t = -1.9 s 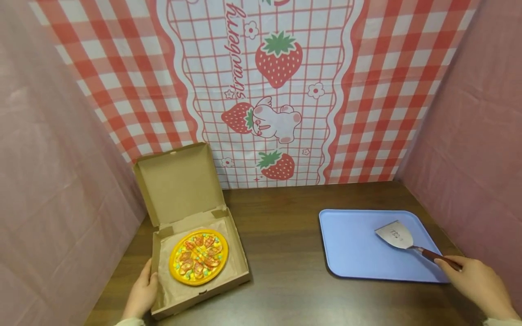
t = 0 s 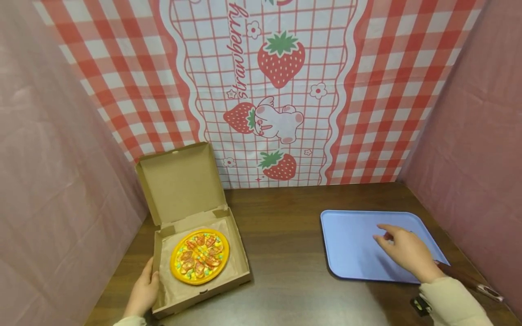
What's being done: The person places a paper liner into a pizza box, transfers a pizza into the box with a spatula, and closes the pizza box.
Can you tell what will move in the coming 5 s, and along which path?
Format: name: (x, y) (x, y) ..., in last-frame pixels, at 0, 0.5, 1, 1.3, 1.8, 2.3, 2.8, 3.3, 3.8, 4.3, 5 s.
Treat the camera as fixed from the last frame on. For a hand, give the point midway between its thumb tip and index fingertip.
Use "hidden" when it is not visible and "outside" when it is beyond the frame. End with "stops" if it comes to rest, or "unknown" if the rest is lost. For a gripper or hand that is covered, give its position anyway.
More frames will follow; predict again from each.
cardboard pizza box: (194, 234) (194, 234) (194, 234) (194, 234) (194, 234) (195, 233) (197, 233) (202, 233) (210, 232) (225, 231) (248, 229)
right hand: (377, 230) (319, 226) (278, 229) (264, 230) (250, 240) (246, 242) (247, 243) (252, 244) (261, 246) (275, 247) (297, 251)

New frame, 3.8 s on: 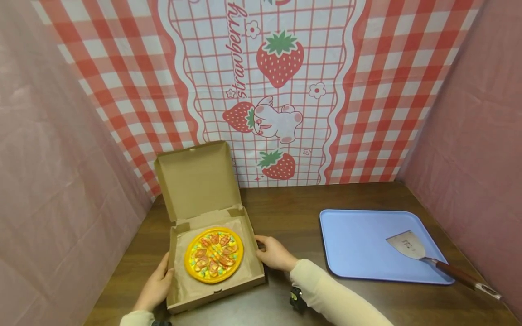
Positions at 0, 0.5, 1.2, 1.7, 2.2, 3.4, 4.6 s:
cardboard pizza box: (210, 232) (224, 230) (247, 229) (258, 228) (266, 228) (271, 228) (271, 227)
left hand: (177, 257) (190, 255) (211, 251) (223, 249) (232, 248) (231, 214) (241, 204)
right hand: (260, 245) (274, 246) (296, 250) (307, 253) (316, 255) (319, 208) (306, 198)

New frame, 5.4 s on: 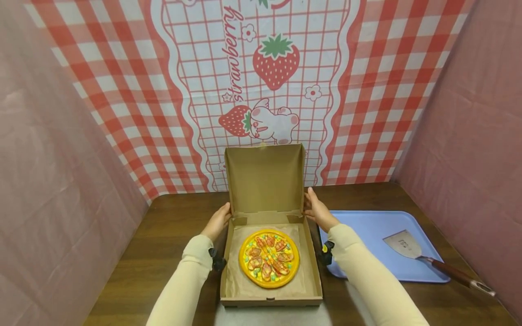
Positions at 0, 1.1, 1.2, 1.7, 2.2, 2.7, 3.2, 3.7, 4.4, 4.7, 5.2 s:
cardboard pizza box: (268, 231) (267, 237) (268, 238) (269, 246) (269, 254) stops
left hand: (234, 203) (228, 204) (228, 205) (227, 211) (231, 219) (230, 222) (225, 227) (232, 245) (237, 261) (238, 265) (238, 268)
right hand: (312, 190) (310, 196) (310, 197) (311, 203) (312, 211) (316, 216) (319, 225) (313, 242) (312, 260) (312, 265) (312, 267)

